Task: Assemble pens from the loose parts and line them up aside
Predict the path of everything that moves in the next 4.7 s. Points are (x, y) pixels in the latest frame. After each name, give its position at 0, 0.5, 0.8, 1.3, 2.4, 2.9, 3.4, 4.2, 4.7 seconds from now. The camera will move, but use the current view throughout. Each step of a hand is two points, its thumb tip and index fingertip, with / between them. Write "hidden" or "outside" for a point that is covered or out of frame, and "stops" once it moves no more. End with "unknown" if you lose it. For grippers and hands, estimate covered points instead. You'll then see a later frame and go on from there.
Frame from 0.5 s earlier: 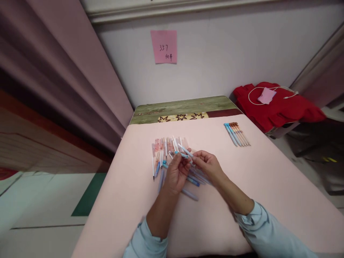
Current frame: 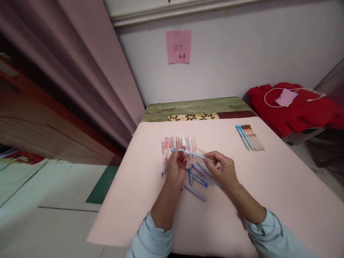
left hand: (178, 148)/(182, 149) (185, 150)/(186, 152) (186, 150)/(185, 152) (188, 152)/(186, 154) (187, 151)/(188, 150) (185, 150)/(186, 150) (187, 150)/(187, 152) (191, 152)/(192, 153) (193, 153)/(193, 152)
right hand: (206, 159)/(205, 160) (206, 159)/(205, 156) (206, 159)/(207, 157) (207, 160)/(208, 158) (204, 162)/(205, 167) (201, 163)/(204, 163) (198, 164)/(202, 160) (199, 163)/(201, 165) (199, 164)/(201, 165)

